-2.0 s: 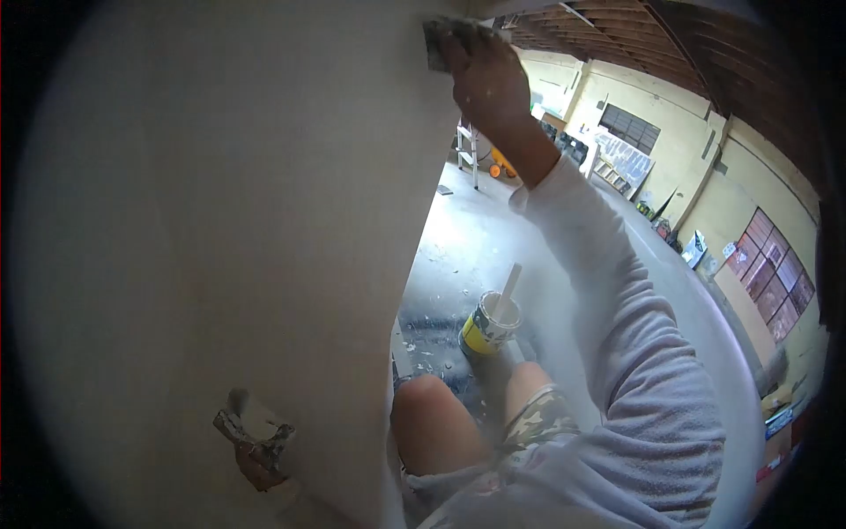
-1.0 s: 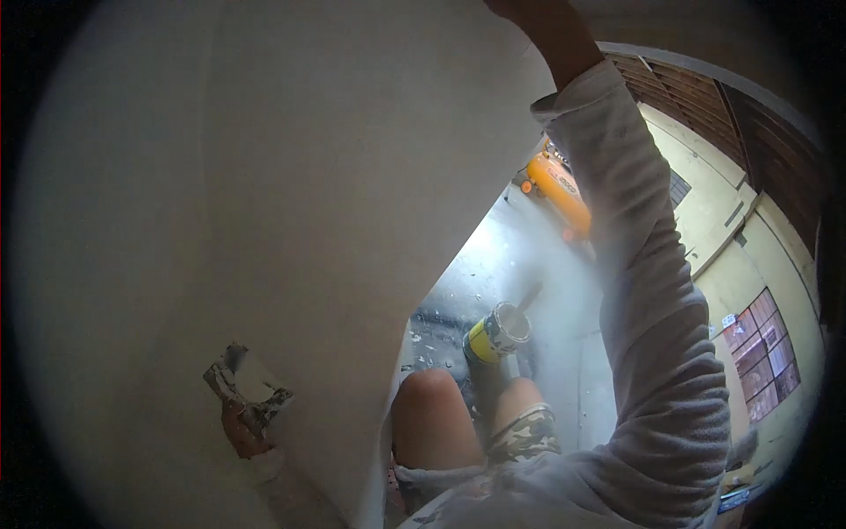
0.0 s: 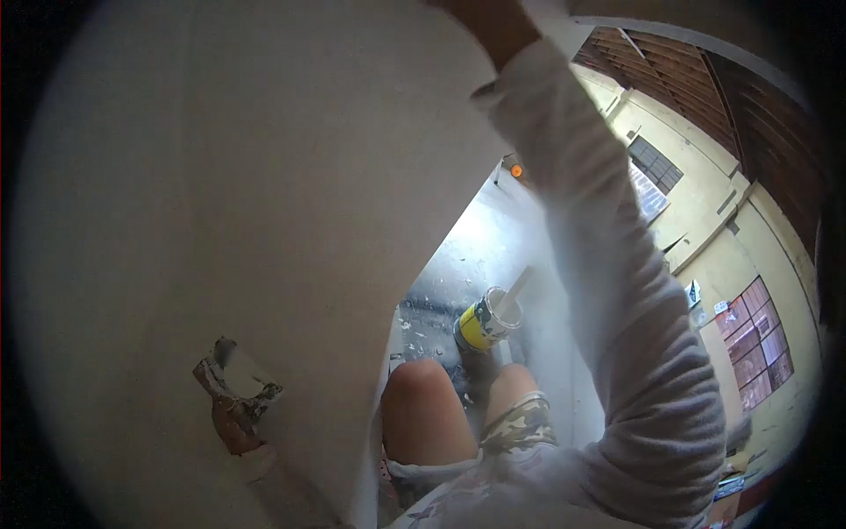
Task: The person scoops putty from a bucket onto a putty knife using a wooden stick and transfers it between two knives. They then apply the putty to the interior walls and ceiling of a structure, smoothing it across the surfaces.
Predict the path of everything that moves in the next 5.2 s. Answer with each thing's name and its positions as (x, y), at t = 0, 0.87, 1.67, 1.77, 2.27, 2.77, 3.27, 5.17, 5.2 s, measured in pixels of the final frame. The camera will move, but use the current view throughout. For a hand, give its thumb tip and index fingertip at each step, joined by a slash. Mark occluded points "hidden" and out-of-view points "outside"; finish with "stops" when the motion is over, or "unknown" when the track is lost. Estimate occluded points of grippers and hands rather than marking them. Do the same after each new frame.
dark steel putty scraper: hidden hidden outside outside (241, 14) (223, 3) hidden outside outside
left hand: (233, 408)/(222, 393) (230, 412)/(224, 399) (218, 410)/(221, 399) (236, 418)/(228, 406) (246, 423)/(237, 411) stops
right hand: outside (319, 8)/outside outside outside (251, 22)/(252, 7) (231, 4)/outside outside outside outside

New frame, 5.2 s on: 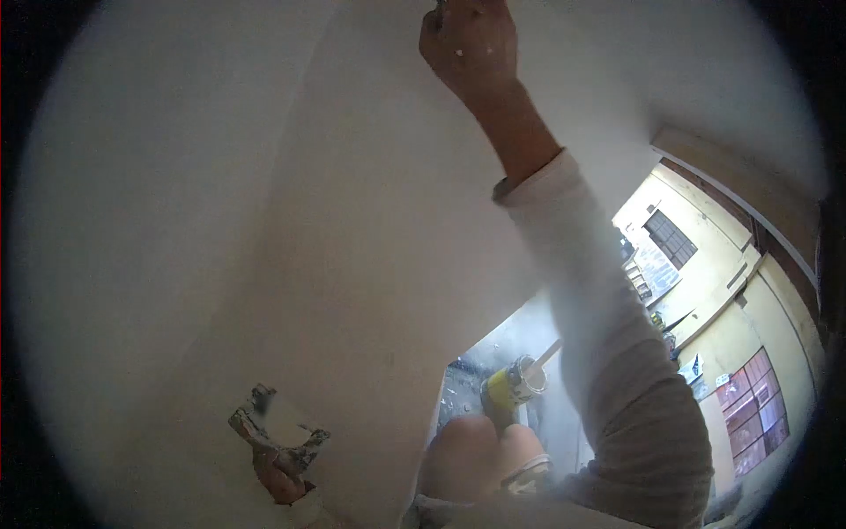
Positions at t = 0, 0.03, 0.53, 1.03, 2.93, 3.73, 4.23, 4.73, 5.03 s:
wide putty knife caked with putty: (279, 426) (279, 425) (280, 430) (280, 431) (283, 430) (285, 429) (287, 428) (299, 423) (436, 392)
dark steel putty scraper: (440, 8) (442, 10) hidden hidden hidden hidden (546, 305) (562, 332) (534, 362)
right hand: (425, 3)/outside outside outside outside (336, 59)/(342, 52) unknown

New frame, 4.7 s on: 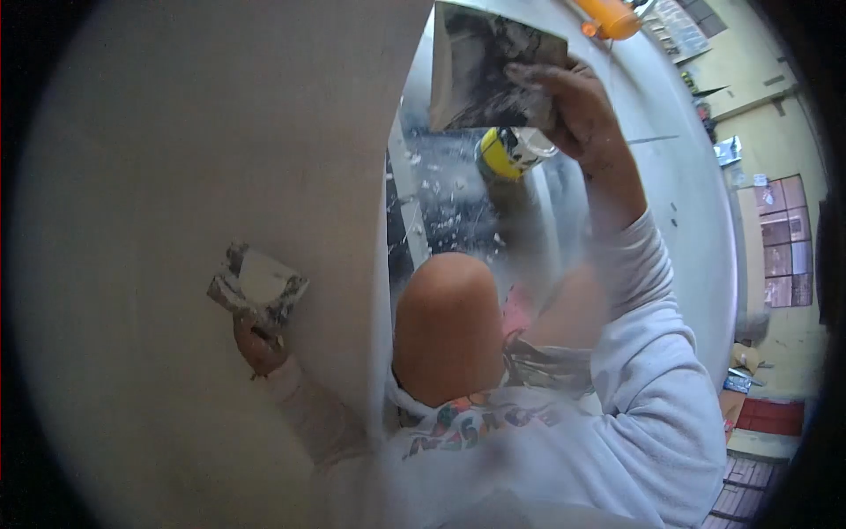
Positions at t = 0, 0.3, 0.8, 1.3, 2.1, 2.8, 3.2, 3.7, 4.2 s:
wide putty knife caked with putty: (258, 284) (293, 224) (368, 192) (504, 93) (519, 78) (498, 126) (461, 131) (348, 157) (292, 232)
dark steel putty scraper: (492, 69) (444, 128) (445, 155) (554, 101) (548, 112) (587, 88) (487, 128) (476, 168) (410, 95)
left hand: (259, 318)/(247, 309) (288, 284)/(286, 247) (386, 258)/(357, 216) (542, 179)/(472, 98) (543, 148)/(525, 91) (493, 179)/(481, 133) (475, 209)/(427, 145) (396, 188)/(363, 164) (308, 263)/(300, 245)
right hand: (524, 77)/(510, 60) (461, 153)/(453, 129) (468, 194)/(461, 168) (564, 109)/(556, 104) (561, 116)/(555, 114) (599, 110)/(598, 92) (514, 147)/(506, 119) (523, 162)/(493, 160) (446, 95)/(410, 79)

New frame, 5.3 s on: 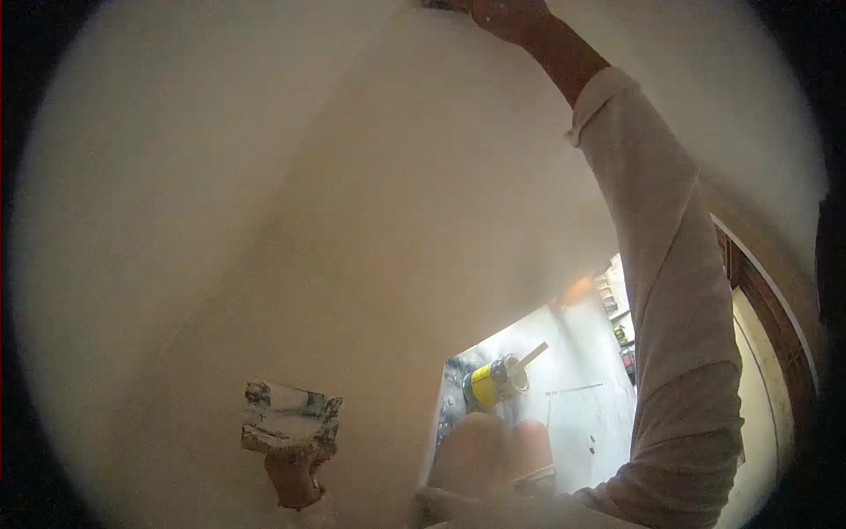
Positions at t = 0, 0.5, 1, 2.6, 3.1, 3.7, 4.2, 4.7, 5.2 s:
wide putty knife caked with putty: (291, 417) (287, 420) (283, 424) (310, 415) (306, 418) (301, 422) (299, 416) (313, 414) (317, 416)
dark steel putty scraper: (446, 4) (509, 39) (567, 82) hidden hidden (532, 149) (627, 257) (575, 194) (392, 88)

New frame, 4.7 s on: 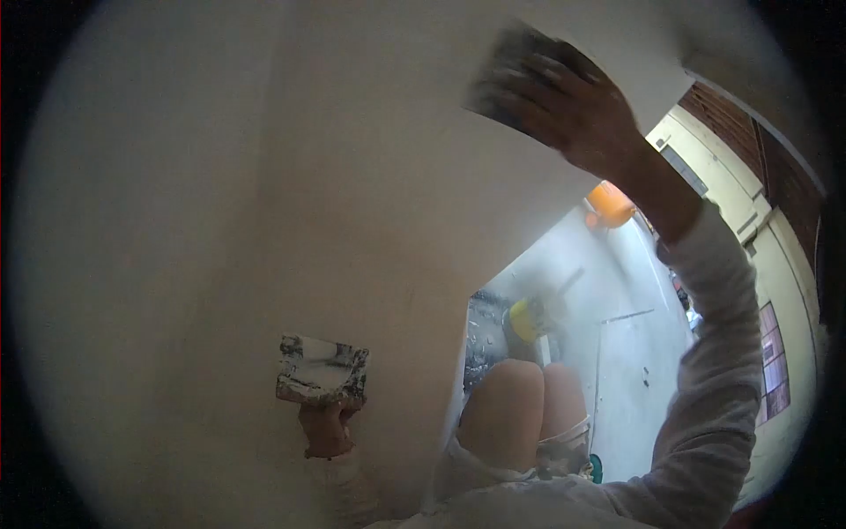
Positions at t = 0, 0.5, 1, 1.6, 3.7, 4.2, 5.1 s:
wide putty knife caked with putty: (321, 370) (320, 371) (324, 376) (319, 372) (317, 377) (338, 370) (332, 354)
dark steel putty scraper: (516, 77) (300, 44) (311, 51) (431, 56) (537, 64) (651, 184) (436, 322)
left hand: (346, 403)/(338, 397) (340, 393)/(326, 382) (349, 404)/(338, 395) (344, 399)/(334, 387) (335, 403)/(324, 397) (356, 399)/(344, 388) (359, 383)/(348, 368)
right hand: (529, 117)/(506, 94) (313, 46)/(303, 37) (321, 46)/(312, 33) (443, 78)/(432, 66) (567, 68)/(556, 55) (658, 209)/(649, 193) (444, 333)/(432, 322)

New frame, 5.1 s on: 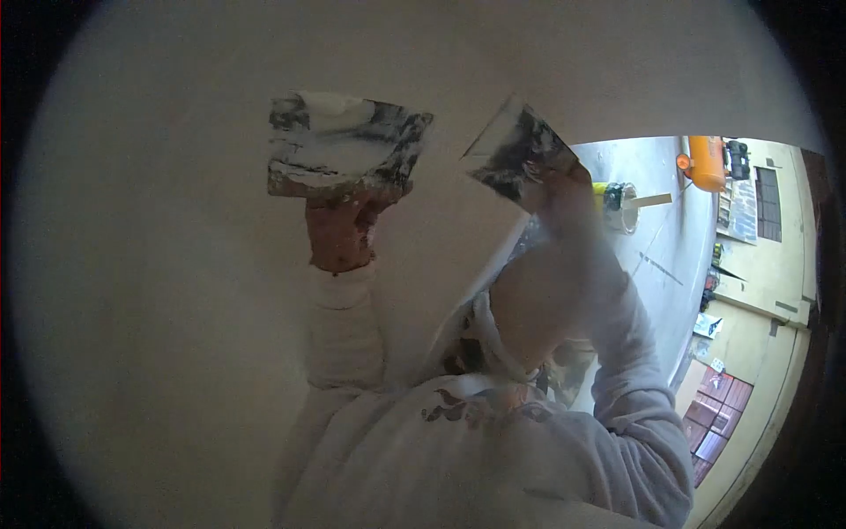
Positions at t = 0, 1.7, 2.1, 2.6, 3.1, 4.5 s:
wide putty knife caked with putty: (345, 143) (408, 155) (399, 154) (395, 165) (401, 165) hidden
dark steel putty scraper: (520, 152) hidden hidden (741, 105) (766, 65) hidden
left hand: (370, 197)/(362, 170) (412, 191)/(408, 188) (409, 187)/(398, 173) (404, 190)/(390, 180) (398, 201)/(386, 198) unknown

